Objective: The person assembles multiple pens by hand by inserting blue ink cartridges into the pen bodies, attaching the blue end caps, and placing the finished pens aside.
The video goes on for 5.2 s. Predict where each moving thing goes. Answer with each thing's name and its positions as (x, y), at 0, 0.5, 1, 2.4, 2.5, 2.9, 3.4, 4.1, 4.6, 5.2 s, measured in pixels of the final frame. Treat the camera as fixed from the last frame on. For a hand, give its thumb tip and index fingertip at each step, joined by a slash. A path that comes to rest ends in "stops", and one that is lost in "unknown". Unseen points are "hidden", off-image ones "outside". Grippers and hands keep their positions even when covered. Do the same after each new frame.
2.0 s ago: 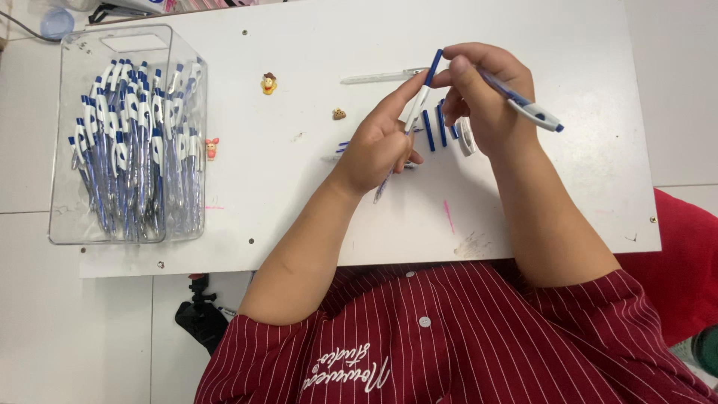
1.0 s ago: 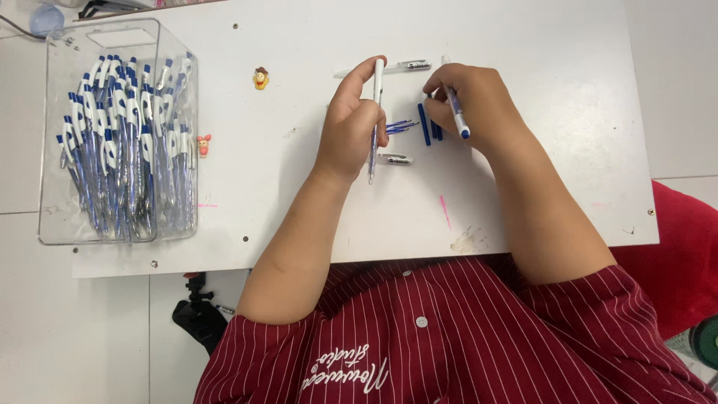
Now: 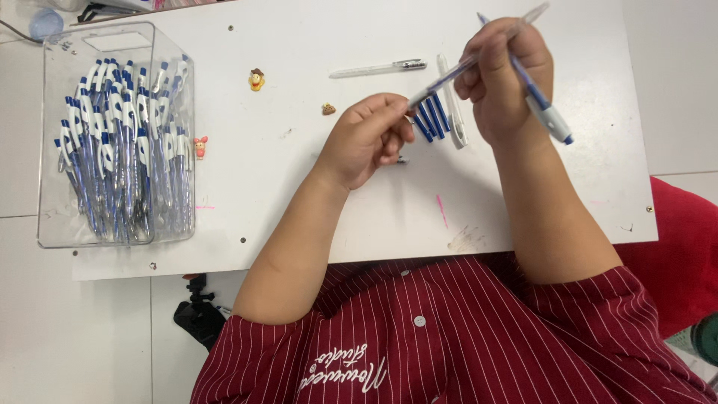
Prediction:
blue and white retractable pen: (525, 80) (631, 56) (590, 55) (490, 74) (487, 74) (494, 74) (466, 143) (492, 107) (479, 116) (527, 74)
clear pen barrel with white clip: (471, 62) (541, 27) (515, 48) (445, 96) stops
thin blue ink cartridge: (438, 85) (437, 91) (346, 99) (367, 120) (367, 120) (367, 120) (367, 120) hidden hidden hidden
clear pen barrel with white clip: hidden hidden hidden hidden hidden (81, 153) (347, 111) (366, 85) (397, 94) (414, 116)
blue pen end cap: hidden hidden hidden hidden hidden hidden hidden (362, 17) (411, 30) (445, 57)
left hand: (403, 105)/(411, 115) (404, 110)/(415, 122) (328, 106)/(338, 109) (101, 131)/(84, 127) (107, 140)/(107, 150) (81, 129)/(84, 138) (306, 57)/(316, 53) (357, 64)/(375, 34) (392, 100)/(419, 58) (410, 121)/(427, 59)
right hand: (491, 36)/(475, 52) outside outside/(547, 23) (474, 52)/(485, 51) (472, 52)/(485, 50) (484, 46)/(492, 46) (407, 118)/(397, 95) (459, 80)/(412, 80) (416, 99)/(415, 91) (468, 42)/(448, 37)

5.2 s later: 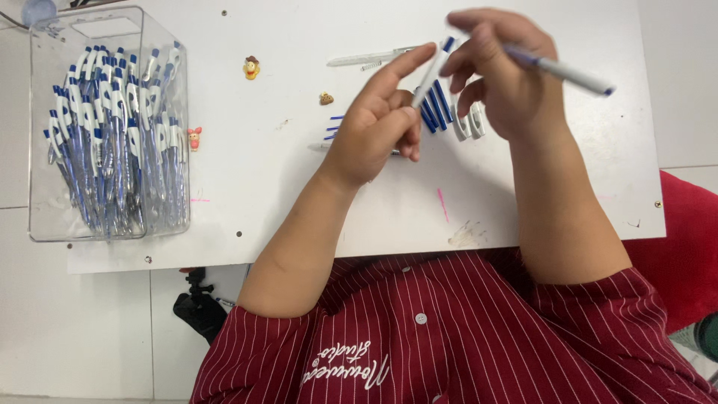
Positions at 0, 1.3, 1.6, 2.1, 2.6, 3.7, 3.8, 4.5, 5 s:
blue and white retractable pen: (536, 63) (499, 100) (491, 116) (533, 75) (447, 107) (595, 66) (599, 63) (550, 61) (523, 54)
clear pen barrel with white clip: (416, 108) (392, 116) (394, 114) (403, 132) (370, 116) (507, 24) (511, 20) (492, 23) (507, 56)
blue pen end cap: (449, 45) (426, 31) (426, 26) (460, 47) (435, 93) (441, 105) stops
thin blue ink cartridge: hidden hidden hidden hidden hidden (448, 88) (445, 89) (340, 93) (370, 113)
left hand: (411, 112)/(430, 47) (409, 101)/(428, 41) (408, 102)/(422, 35) (424, 119)/(443, 46) (367, 77)/(385, 40) (429, 104)/(444, 105) (427, 104)/(441, 104) (324, 96)/(338, 92) (348, 111)/(361, 111)
right hand: (474, 28)/(452, 23) (430, 80)/(422, 71) (428, 78)/(422, 74) (467, 39)/(462, 41) (434, 97)/(440, 80) outside/(530, 3) outside outside/(514, 10) (519, 51)/(509, 50)

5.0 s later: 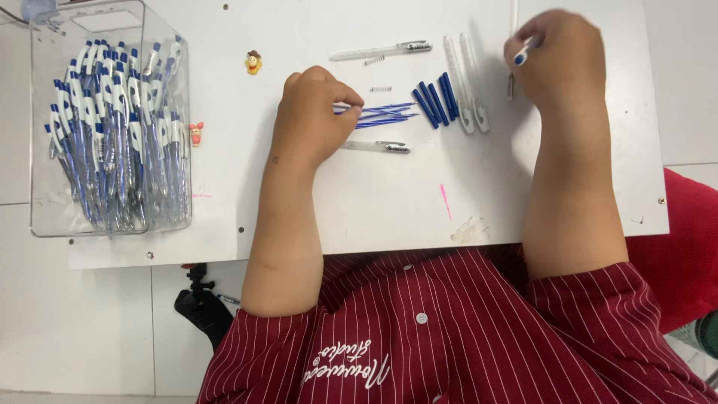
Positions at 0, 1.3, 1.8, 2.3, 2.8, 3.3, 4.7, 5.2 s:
blue and white retractable pen: (527, 49) (527, 62) (499, 146) (479, 154) (479, 155) (517, 129) (500, 136) (581, 88)
clear pen barrel with white clip: (513, 50) (477, 71) stops
clear pen barrel with white clip: hidden (51, 98) (398, 132) (388, 141) (394, 135) (397, 188) (403, 188) (400, 201)
blue pen end cap: hidden (19, 38) (411, 70) (394, 75) (398, 75) (433, 125) (443, 125) (509, 77)
left hand: (350, 107)/(363, 107) (62, 122)/(61, 111) (384, 141)/(405, 122) (381, 141)/(407, 124) (388, 143)/(401, 112) (400, 189)/(425, 129) (407, 189)/(431, 128) (405, 202)/(441, 152)
right hand: (524, 46)/(513, 45) (507, 28)/(515, 30) (423, 131)/(415, 116) (411, 141)/(408, 125) (412, 136)/(409, 124) (445, 111)/(434, 111) (445, 100)/(431, 100) (546, 36)/(518, 39)

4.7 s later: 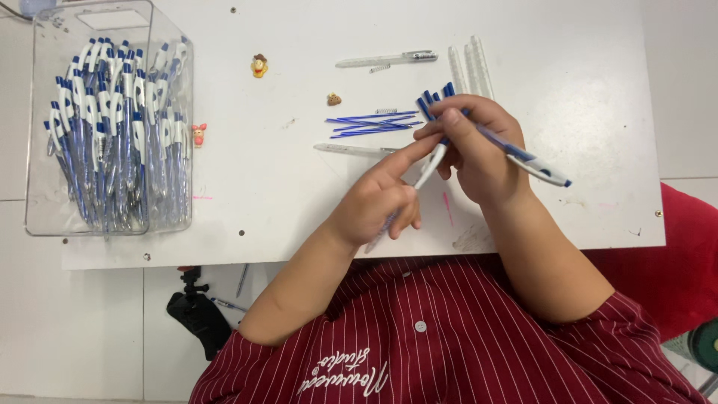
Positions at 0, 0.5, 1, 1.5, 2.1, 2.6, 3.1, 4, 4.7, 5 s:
blue and white retractable pen: (505, 147) (585, 103) (445, 116) (503, 119) (405, 153) (441, 196) (555, 138) (549, 68) (560, 77) (565, 91)
clear pen barrel with white clip: (407, 196) (404, 209) (398, 190) (397, 191) (337, 173) (369, 154) (488, 90) (524, 91) (495, 100) (495, 100)
blue pen end cap: (448, 135) (513, 90) (443, 100) hidden hidden (436, 115) stops
thin blue ink cartridge: hidden (478, 139) (433, 91) (438, 93) (385, 132) (388, 138) (391, 143) stops
blue and white retractable pen: hidden hidden hidden hidden hidden hidden hidden hidden (99, 152) (94, 75)
left hand: (411, 198)/(436, 137) (409, 211)/(446, 161) (400, 186)/(412, 126) (397, 190)/(416, 129) (338, 165)/(329, 106) (358, 131)/(334, 106) (395, 126)/(393, 118) (230, 109)/(239, 106) (100, 143)/(98, 140) (73, 117)/(100, 118)
right hand: (451, 110)/(436, 110) (552, 51)/(523, 53) (451, 101)/(448, 84) (438, 93)/(426, 104) (394, 132)/(379, 125) (394, 180)/(389, 159) (508, 80)/(498, 74) (521, 55)/(524, 58) (542, 52)/(544, 56) (536, 48)/(533, 53)

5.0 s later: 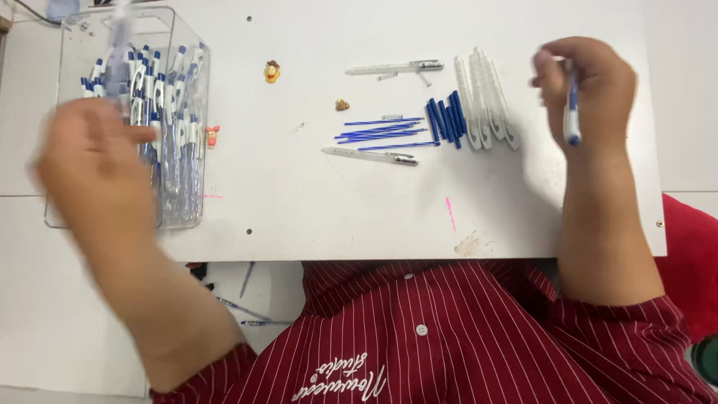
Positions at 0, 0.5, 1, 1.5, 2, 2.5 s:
blue and white retractable pen: (571, 95) (529, 103) (513, 108) (495, 117) (517, 101) (545, 80)
blue and white retractable pen: (117, 70) (452, 88) (411, 92) (413, 99) (410, 132) (395, 128)
left hand: (95, 109)/(119, 111) (429, 119)/(446, 113) (408, 102)/(420, 80) (411, 107)/(420, 86) (408, 141)/(434, 83) (399, 131)/(423, 68)
right hand: (543, 53)/(540, 58) (462, 65)/(436, 82) (442, 90)/(433, 74) (426, 98)/(426, 95) (464, 60)/(441, 55) (520, 34)/(456, 36)

